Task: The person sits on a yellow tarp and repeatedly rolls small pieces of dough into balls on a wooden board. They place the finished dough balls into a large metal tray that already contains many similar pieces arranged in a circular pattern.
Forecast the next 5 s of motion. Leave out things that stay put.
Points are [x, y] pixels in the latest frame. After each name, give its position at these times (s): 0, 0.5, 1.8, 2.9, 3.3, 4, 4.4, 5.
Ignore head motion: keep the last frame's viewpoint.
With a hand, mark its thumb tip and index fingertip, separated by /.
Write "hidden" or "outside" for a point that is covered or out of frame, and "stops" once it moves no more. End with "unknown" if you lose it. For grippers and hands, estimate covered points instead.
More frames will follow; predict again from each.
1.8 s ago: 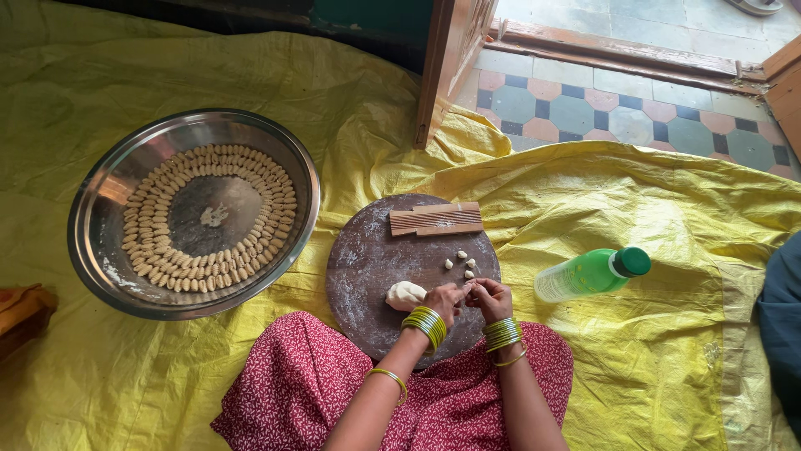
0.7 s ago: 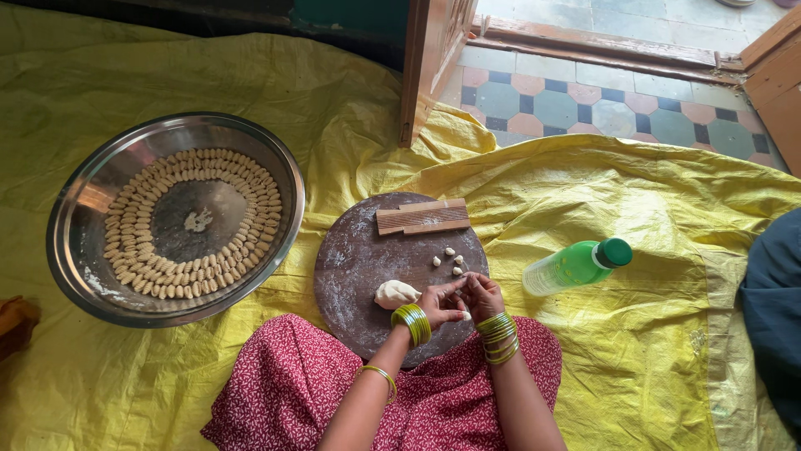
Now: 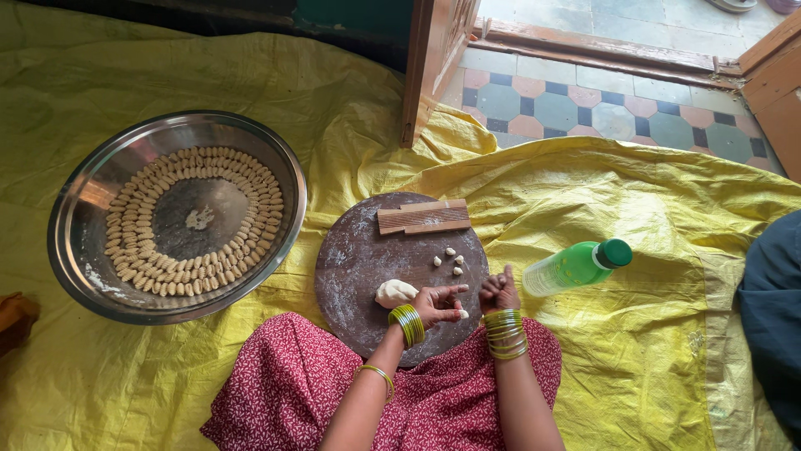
small dough piece: [463, 313] [470, 308] [435, 291] [451, 279] [441, 272] [435, 299] [433, 295] [432, 302]
left hand: [460, 314]/[465, 287] [465, 308]/[470, 277] [431, 290]/[427, 269] [454, 283]/[447, 284] [441, 270]/[440, 270] [431, 303]/[427, 299] stops
right hand: [511, 263]/[501, 277] [472, 276]/[469, 269] [474, 271]/[473, 263] [460, 280]/[458, 274] [445, 291]/[441, 277] [433, 306]/[430, 292] [434, 304]/[435, 294] [462, 292]/[461, 289]

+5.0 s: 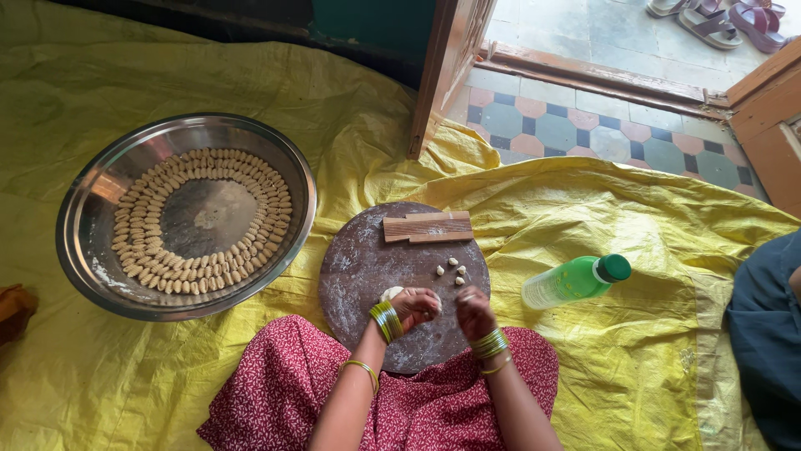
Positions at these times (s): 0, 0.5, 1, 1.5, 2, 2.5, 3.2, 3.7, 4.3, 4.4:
small dough piece: [437, 304] [427, 305] [422, 307] [432, 307] [433, 305] [461, 289] [442, 290] stops
left hand: [434, 301]/[435, 302] [423, 293]/[425, 293] [424, 292]/[423, 294] [426, 308]/[417, 289] [423, 299]/[410, 290] [427, 307]/[422, 297] [438, 290]/[437, 292] stops
right hand: [465, 296]/[464, 293] [461, 281]/[462, 274] [418, 296]/[417, 287] [446, 295]/[443, 287] [430, 303]/[436, 301] [472, 284]/[459, 286] [444, 300]/[452, 284] [440, 296]/[439, 280] [444, 297]/[441, 289] [445, 296]/[444, 289]

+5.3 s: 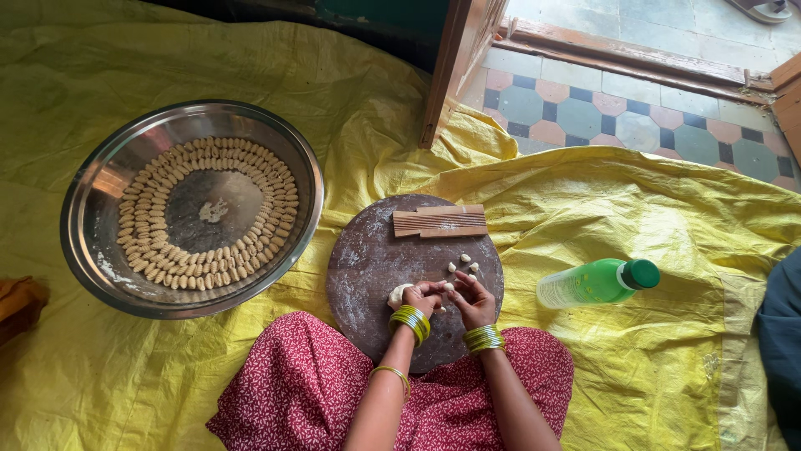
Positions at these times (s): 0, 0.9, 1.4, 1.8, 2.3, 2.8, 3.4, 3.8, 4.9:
small dough piece: [448, 287] [448, 282] [430, 277] [449, 289] [451, 301] [454, 301] [444, 282] [438, 272] [438, 272]
left hand: [442, 294]/[444, 284] [451, 286]/[449, 281] [430, 268]/[441, 268] [443, 295]/[447, 298] [449, 303]/[448, 300] [451, 304]/[445, 306] [432, 279]/[448, 281] [453, 296]/[452, 296] [428, 295]/[428, 294]
right hand: [452, 292]/[455, 277] [455, 290]/[454, 280] [441, 304]/[432, 281] [462, 290]/[466, 267] [450, 309]/[449, 300] [454, 305]/[455, 302] [472, 283]/[466, 271] [458, 296]/[453, 281] [436, 306]/[442, 306]

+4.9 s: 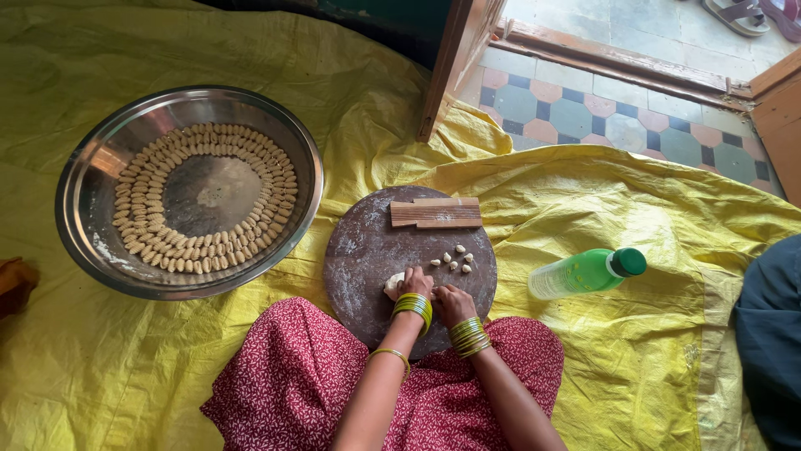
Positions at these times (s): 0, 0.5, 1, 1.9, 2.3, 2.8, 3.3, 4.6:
small dough piece: hidden [452, 311] [449, 280] [448, 281] [448, 282] [446, 288] [450, 284] [443, 279]
left hand: [426, 286]/[426, 285] [428, 282]/[429, 283] [447, 279]/[437, 267] [449, 279]/[446, 283] stops
right hand: [434, 296]/[440, 296] [443, 300]/[445, 302] [453, 285]/[452, 273] [447, 286]/[449, 271] [449, 285]/[448, 274] [445, 288]/[449, 285] [454, 283]/[452, 276] [449, 287]/[447, 279]

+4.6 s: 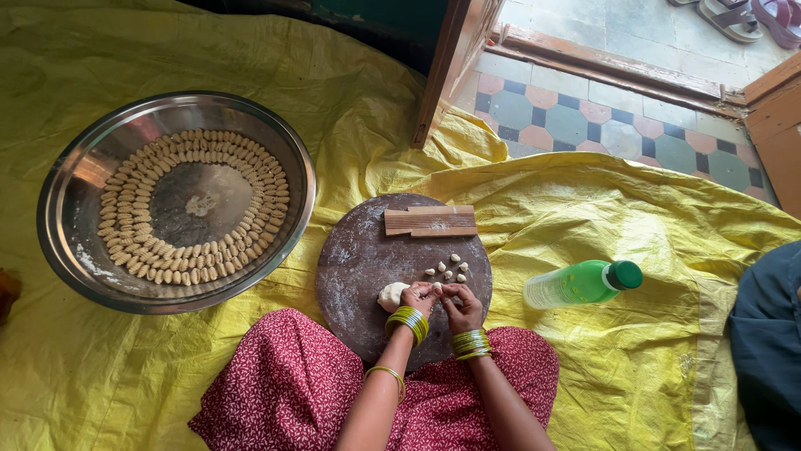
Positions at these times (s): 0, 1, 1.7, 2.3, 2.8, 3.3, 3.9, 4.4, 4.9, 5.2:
small dough piece: [437, 288] [445, 300] [451, 304] [442, 296] [438, 302] [441, 300] [448, 280] stops
left hand: [443, 286]/[439, 285] [434, 302]/[436, 296] [444, 303]/[437, 303] [440, 287]/[445, 289] [446, 306]/[448, 303] [441, 305]/[444, 307] [416, 302]/[417, 293] [423, 296]/[423, 295] [419, 294]/[419, 290] [446, 279]/[445, 268]
right hand: [442, 296]/[441, 288] [459, 307]/[441, 280] [449, 304]/[448, 303] [447, 295]/[447, 279] [442, 299]/[444, 295] [438, 304]/[437, 293] [426, 313]/[431, 293] [431, 306]/[438, 307] [455, 303]/[454, 294] [455, 291]/[454, 281]

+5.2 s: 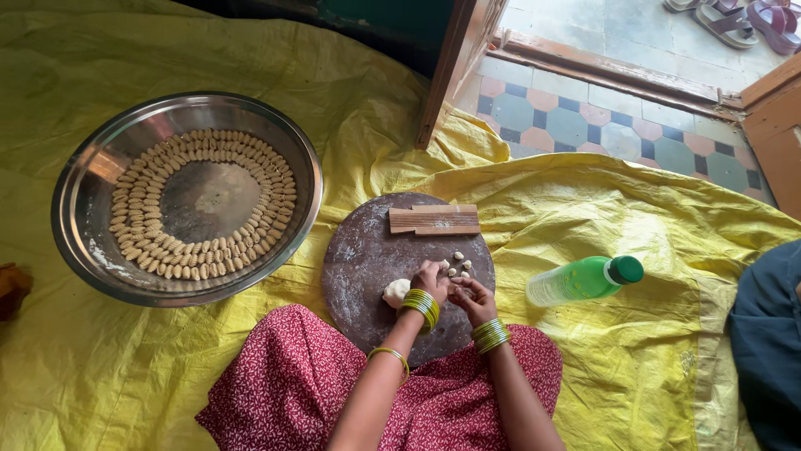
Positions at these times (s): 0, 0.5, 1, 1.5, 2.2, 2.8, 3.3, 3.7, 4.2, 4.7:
left hand: [446, 278]/[445, 266] [448, 285]/[445, 288] [447, 286]/[444, 289] [445, 283]/[447, 280] [441, 286]/[441, 285] [447, 291]/[448, 291] [440, 285]/[443, 290] [441, 290]/[448, 294] [445, 293]/[447, 294] [443, 294]/[441, 295]

